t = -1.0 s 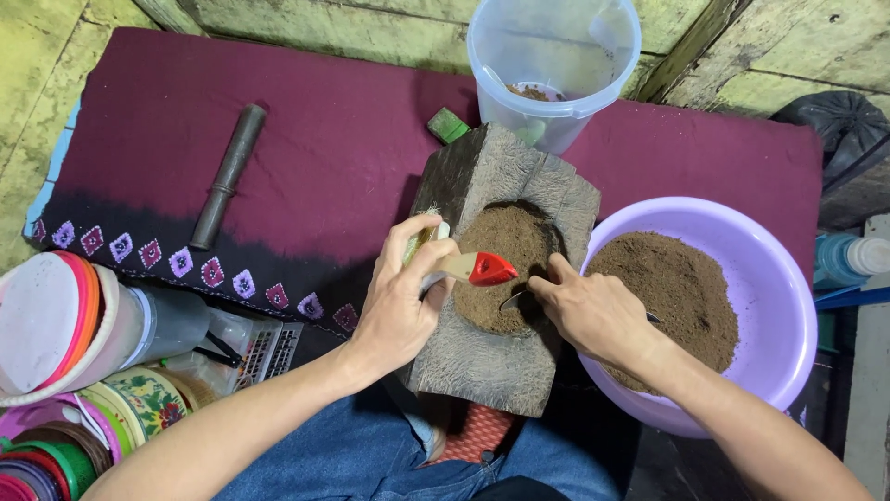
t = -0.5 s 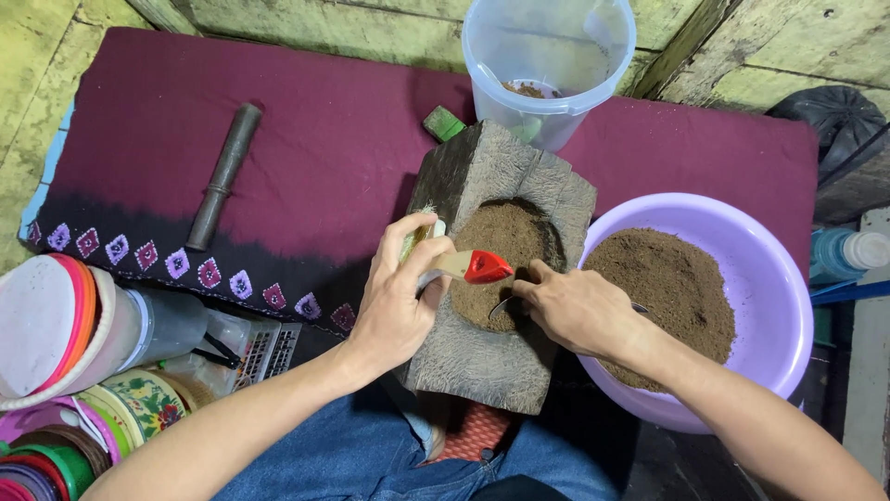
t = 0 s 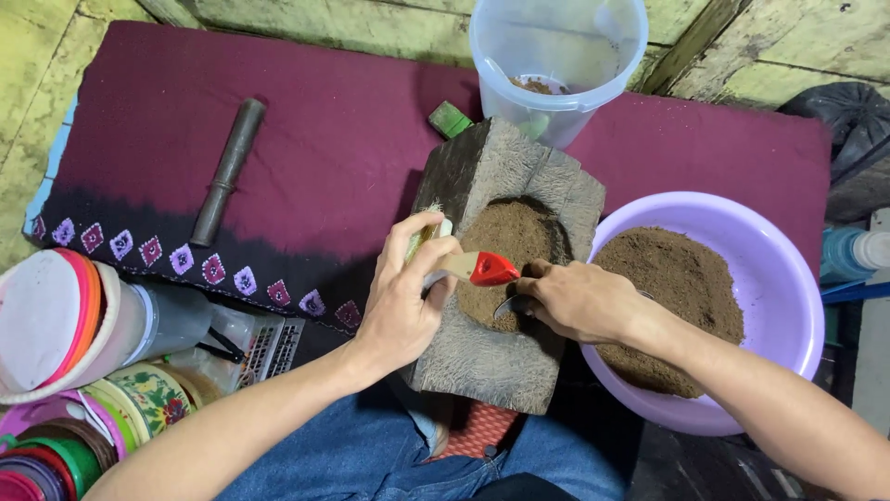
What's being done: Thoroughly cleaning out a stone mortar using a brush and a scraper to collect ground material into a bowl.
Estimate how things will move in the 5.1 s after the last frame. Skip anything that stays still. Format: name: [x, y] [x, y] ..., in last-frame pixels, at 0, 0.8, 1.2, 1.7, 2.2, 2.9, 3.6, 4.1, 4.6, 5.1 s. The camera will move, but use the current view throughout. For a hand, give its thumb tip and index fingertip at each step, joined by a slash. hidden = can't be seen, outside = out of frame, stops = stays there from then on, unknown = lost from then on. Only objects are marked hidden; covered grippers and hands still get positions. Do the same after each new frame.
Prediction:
paintbrush with red-tipped handle: [458, 260] [458, 263] [445, 232] [531, 267] [565, 261] [463, 274] [450, 266] stops
metal spoon: [517, 301] [512, 306] [508, 309] [548, 289] [666, 317] [643, 291] [513, 205] [500, 273] [515, 204] [499, 265]
left hand: [447, 276]/[459, 260] [450, 276]/[459, 259] [444, 248]/[455, 228] [524, 313]/[492, 325] [554, 293]/[540, 291] [473, 262]/[479, 250] [446, 275]/[461, 264] stops
right hand: [533, 305]/[521, 291] [531, 308]/[523, 301] [532, 325]/[542, 320] [562, 296]/[570, 307] [670, 325]/[691, 344] [666, 301]/[666, 287] [537, 228]/[533, 222] [518, 288]/[514, 282] [542, 224]/[539, 213] [522, 280]/[523, 276]

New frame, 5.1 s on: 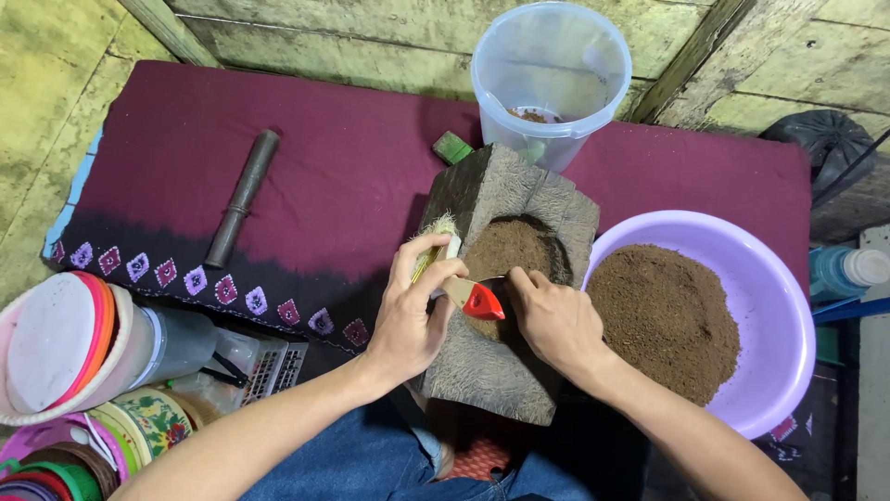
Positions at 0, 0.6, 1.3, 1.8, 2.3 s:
metal spoon: [499, 281] [514, 264] [517, 244] [530, 246] [520, 275]
right hand: [522, 295]/[522, 292] [536, 282]/[534, 281] [547, 264]/[543, 260] [555, 267]/[555, 261] [544, 295]/[546, 294]

